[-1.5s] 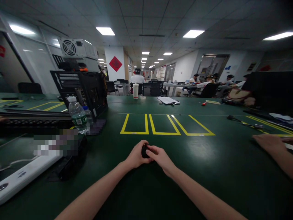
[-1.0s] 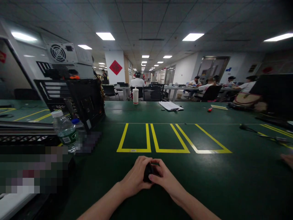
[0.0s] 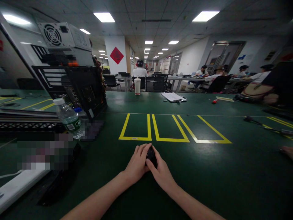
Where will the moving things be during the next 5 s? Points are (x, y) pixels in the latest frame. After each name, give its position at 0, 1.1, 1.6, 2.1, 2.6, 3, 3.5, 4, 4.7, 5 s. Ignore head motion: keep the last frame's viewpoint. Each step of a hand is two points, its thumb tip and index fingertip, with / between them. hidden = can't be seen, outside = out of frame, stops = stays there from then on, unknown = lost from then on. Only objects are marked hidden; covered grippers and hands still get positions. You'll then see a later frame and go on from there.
black computer mouse: (151, 157) (145, 159) stops
left hand: (149, 165)/(152, 144) (145, 168)/(150, 149) (146, 169)/(152, 151) stops
right hand: (150, 160)/(152, 147) (149, 162)/(147, 152) (150, 160)/(149, 155) stops

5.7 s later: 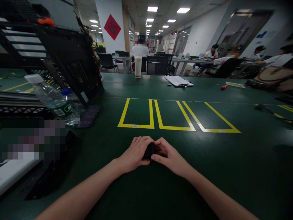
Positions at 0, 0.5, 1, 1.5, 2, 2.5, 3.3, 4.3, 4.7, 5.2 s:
right hand: (153, 157)/(153, 148) (154, 155)/(152, 147) (153, 153)/(152, 146) (152, 151)/(150, 147) (153, 150)/(151, 146) (154, 150)/(152, 146) (154, 157)/(153, 148) (154, 159)/(153, 148) (154, 153)/(152, 144) (154, 151)/(152, 145)

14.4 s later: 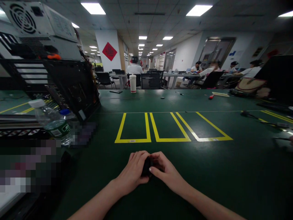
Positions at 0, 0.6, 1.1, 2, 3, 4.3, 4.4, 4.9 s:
black computer mouse: (147, 166) (147, 165) (146, 169) outside outside outside outside outside
left hand: (146, 176)/(151, 156) (148, 176)/(152, 156) (149, 178)/(152, 161) outside outside/(159, 214) outside outside outside
right hand: (151, 169)/(150, 159) (152, 170)/(150, 158) (149, 174)/(147, 163) outside outside outside outside/(155, 219) outside

